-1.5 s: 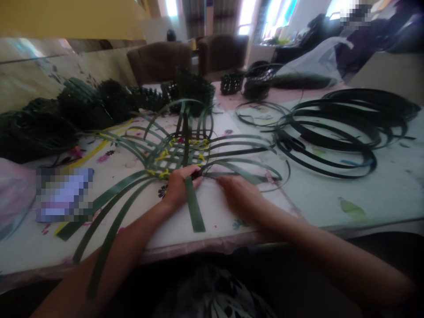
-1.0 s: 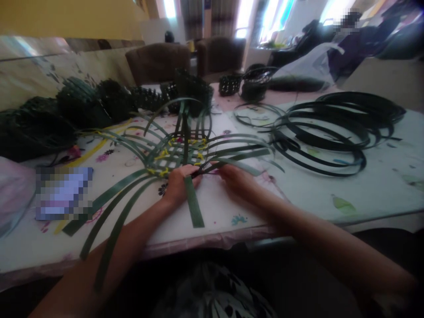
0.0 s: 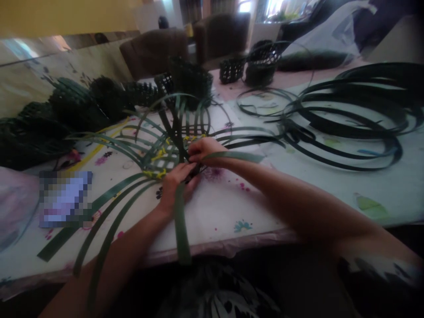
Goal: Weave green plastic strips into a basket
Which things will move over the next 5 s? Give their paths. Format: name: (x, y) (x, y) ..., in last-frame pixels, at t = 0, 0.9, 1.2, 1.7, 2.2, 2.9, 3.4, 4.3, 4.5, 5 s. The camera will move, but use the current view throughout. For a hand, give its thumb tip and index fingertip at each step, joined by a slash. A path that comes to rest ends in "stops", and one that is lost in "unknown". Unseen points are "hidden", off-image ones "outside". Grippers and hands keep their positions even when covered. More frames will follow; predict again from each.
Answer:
partly woven green basket with yellow ties: (175, 154) (176, 153) (176, 153) (179, 152) (183, 157) (182, 155) (183, 154) (182, 159) (179, 161) (181, 162)
left hand: (199, 176)/(201, 166) (197, 176)/(200, 167) (197, 176)/(198, 172) (194, 179)/(199, 173) (153, 198)/(156, 191) (182, 182)/(183, 185) (186, 181)/(186, 182) (185, 179)/(185, 179) stops
right hand: (192, 160)/(196, 161) (208, 164)/(205, 170) (206, 161)/(200, 166) (201, 168)/(201, 170) (194, 179)/(192, 183) (194, 179)/(192, 181) (201, 180)/(194, 180) (216, 198)/(213, 195) (224, 184)/(221, 186) (223, 194)/(222, 198)

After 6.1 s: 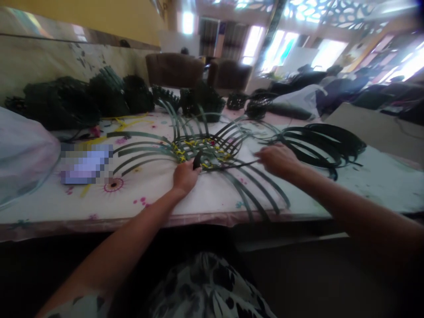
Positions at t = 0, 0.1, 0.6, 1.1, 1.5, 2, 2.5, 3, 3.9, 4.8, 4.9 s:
left hand: (199, 168)/(199, 165) (200, 168)/(200, 165) (200, 169)/(200, 167) (199, 169)/(202, 171) (201, 168)/(211, 162) (203, 167)/(209, 161) (202, 167)/(207, 159) (194, 173)/(200, 163) (204, 175)/(205, 175) (209, 167)/(211, 167) (211, 169)/(212, 168)
right hand: (256, 156)/(256, 161) (249, 160)/(244, 161) (213, 169)/(211, 173) (205, 160)/(207, 162) (207, 159)/(212, 163) (210, 165)/(211, 166) (209, 167)/(206, 168) (210, 167)/(208, 168) (212, 169)/(210, 170) (219, 168)/(216, 171) (221, 168)/(217, 171)

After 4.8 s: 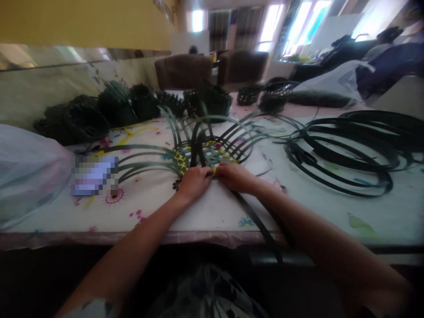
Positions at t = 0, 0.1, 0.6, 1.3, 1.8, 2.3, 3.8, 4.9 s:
left hand: (210, 176)/(213, 175) (212, 178)/(214, 176) (212, 177)/(213, 176) (211, 176)/(214, 175) (213, 177)/(217, 174) (213, 177)/(217, 174) (215, 174)/(217, 176) (217, 170)/(217, 169)
right hand: (221, 177)/(219, 179) (223, 176)/(220, 180) (238, 188)/(230, 187) (220, 173)/(220, 175) (228, 183)/(225, 182) (230, 177)/(227, 174) (227, 167)/(220, 158) (222, 164)/(225, 168)

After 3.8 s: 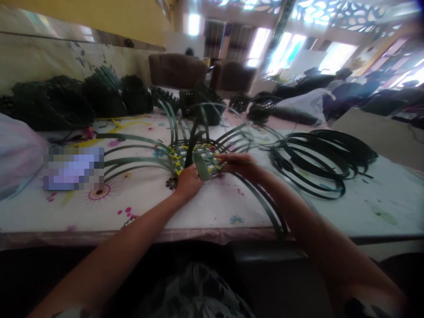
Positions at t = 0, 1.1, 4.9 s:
right hand: (223, 167)/(216, 158) (217, 165)/(219, 169) unknown

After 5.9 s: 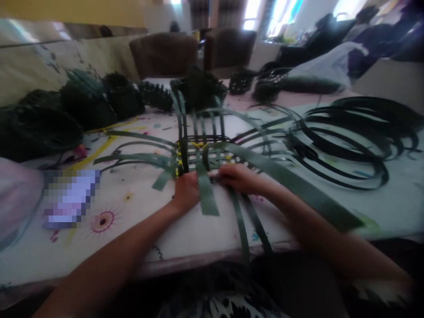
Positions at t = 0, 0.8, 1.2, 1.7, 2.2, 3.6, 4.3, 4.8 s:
right hand: (221, 180)/(222, 183) (233, 177)/(229, 182) unknown

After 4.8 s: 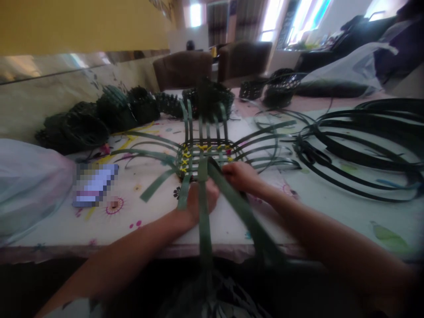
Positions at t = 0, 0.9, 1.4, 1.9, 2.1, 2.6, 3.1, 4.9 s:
left hand: (218, 185)/(221, 185) (219, 173)/(223, 173) (220, 173)/(220, 177) (216, 174)/(220, 177) (217, 173)/(221, 176) (218, 173)/(220, 176) (219, 173)/(221, 177) (228, 170)/(223, 174)

